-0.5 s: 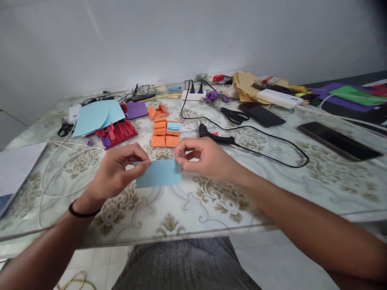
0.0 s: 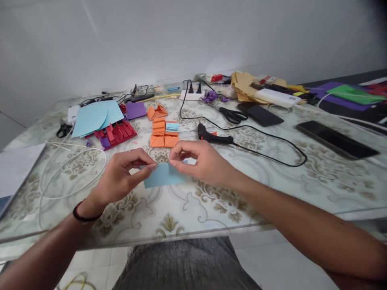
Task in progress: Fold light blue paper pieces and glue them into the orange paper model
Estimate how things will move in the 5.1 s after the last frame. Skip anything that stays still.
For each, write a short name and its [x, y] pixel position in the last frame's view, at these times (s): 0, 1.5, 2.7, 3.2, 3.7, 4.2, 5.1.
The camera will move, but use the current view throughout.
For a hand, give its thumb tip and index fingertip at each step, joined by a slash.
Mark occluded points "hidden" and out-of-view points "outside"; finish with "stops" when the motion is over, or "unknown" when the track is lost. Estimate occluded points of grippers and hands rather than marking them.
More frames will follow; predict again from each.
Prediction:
light blue folded paper: [164, 175] [166, 172] [165, 152] [162, 154] [163, 157] [159, 163] [153, 155]
left hand: [155, 165]/[154, 169] [154, 166]/[154, 169] [157, 161]/[153, 167] [155, 159]/[150, 166] [155, 160]/[147, 168] [158, 163]/[140, 170] [145, 154]/[143, 149]
right hand: [171, 162]/[172, 163] [174, 162]/[173, 164] [177, 144]/[176, 138] [163, 172]/[155, 141] [161, 177]/[154, 141] [170, 157]/[171, 163] [177, 152]/[174, 110]

